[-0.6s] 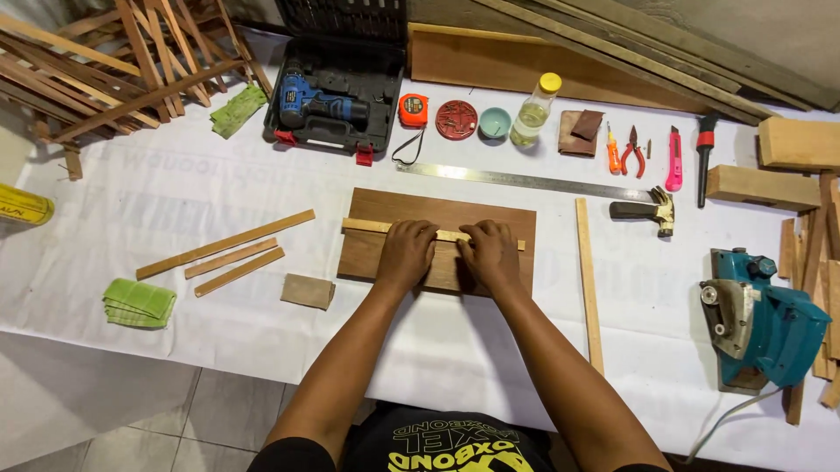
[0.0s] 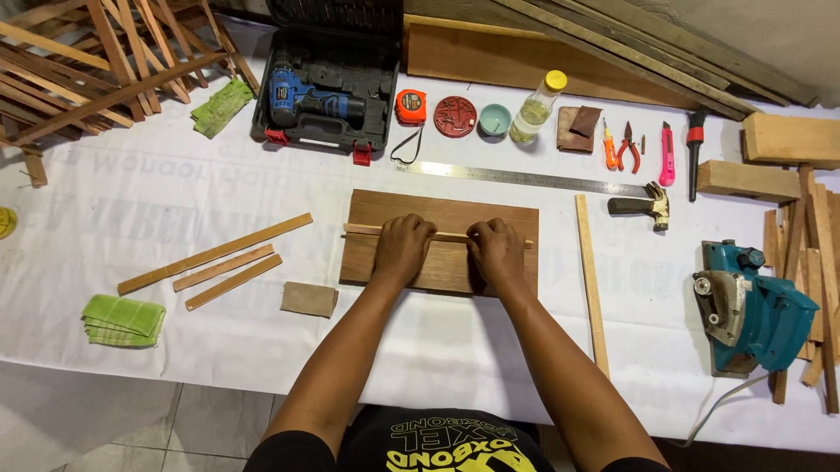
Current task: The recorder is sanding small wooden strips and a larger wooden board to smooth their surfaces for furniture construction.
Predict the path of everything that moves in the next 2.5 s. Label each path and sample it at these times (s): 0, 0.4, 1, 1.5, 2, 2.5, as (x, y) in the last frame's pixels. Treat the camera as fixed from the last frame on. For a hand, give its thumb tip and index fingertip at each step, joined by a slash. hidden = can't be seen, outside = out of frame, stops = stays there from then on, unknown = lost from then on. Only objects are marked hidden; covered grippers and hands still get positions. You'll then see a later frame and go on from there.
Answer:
left hand: (432, 235)/(432, 229) (435, 244)/(434, 238) (432, 247)/(433, 243) (479, 250)/(480, 239) (616, 277)/(620, 259) (731, 320)/(735, 295)
right hand: (470, 241)/(472, 232) (471, 248)/(474, 241) (471, 252)/(473, 248) (494, 251)/(499, 243) (627, 277)/(634, 266) (759, 318)/(770, 306)

